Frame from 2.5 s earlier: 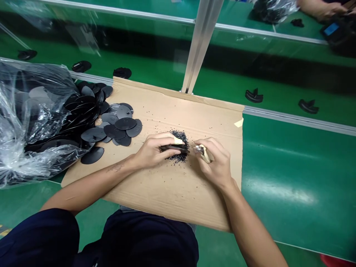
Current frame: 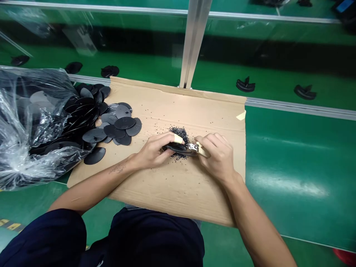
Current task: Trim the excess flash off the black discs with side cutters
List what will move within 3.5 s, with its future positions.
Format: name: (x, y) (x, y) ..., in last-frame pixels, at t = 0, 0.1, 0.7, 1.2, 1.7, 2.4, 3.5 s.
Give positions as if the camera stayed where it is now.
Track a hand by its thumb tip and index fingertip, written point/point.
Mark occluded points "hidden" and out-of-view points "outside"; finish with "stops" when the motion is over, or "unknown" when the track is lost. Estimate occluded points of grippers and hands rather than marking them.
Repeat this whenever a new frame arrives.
black oval plastic disc: (180, 150) (180, 150) (180, 150) (179, 150) (179, 152) (179, 147) (161, 78)
side cutters with cream handles: (198, 149) (198, 149) (197, 150) (196, 151) (195, 148) (191, 158) (183, 156)
left hand: (175, 147)/(184, 144) (176, 147)/(184, 145) (178, 150)/(184, 146) (180, 152)/(184, 147) (177, 149)/(186, 147) (177, 148)/(187, 139) (159, 81)/(159, 85)
right hand: (198, 142)/(192, 141) (197, 142)/(191, 141) (198, 142)/(193, 143) (197, 141)/(195, 144) (202, 139)/(195, 139) (196, 146)/(189, 148) (194, 151)/(187, 151)

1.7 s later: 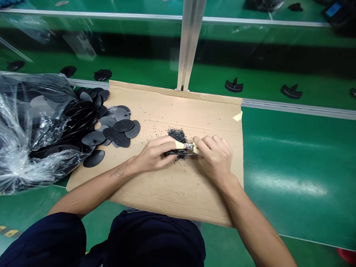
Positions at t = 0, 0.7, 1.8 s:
black oval plastic disc: (177, 153) (177, 148) (159, 81)
side cutters with cream handles: (194, 148) (190, 159) (182, 157)
left hand: (176, 150)/(184, 148) (175, 148)/(185, 140) (157, 84)/(157, 87)
right hand: (199, 140)/(193, 140) (194, 147)/(187, 149) (192, 152)/(185, 152)

